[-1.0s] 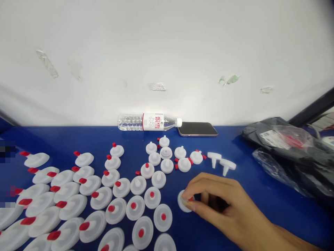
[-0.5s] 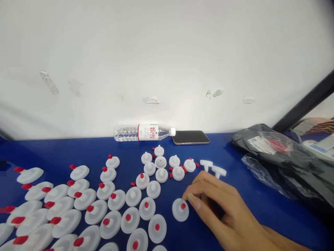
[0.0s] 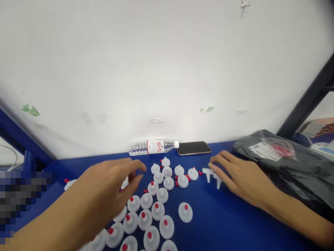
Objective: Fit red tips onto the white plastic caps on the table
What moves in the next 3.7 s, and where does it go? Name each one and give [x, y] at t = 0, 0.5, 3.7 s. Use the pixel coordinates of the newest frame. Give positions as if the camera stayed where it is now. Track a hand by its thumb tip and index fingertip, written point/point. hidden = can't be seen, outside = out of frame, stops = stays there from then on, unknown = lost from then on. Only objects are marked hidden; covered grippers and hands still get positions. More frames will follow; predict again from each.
white plastic cap with spout: [218, 179] [219, 179] [209, 187]
left hand: [140, 181]/[144, 182] [142, 189]/[146, 192] [145, 176]/[141, 180]
right hand: [213, 168]/[212, 167] [205, 178]/[210, 176] [201, 191]/[204, 191]

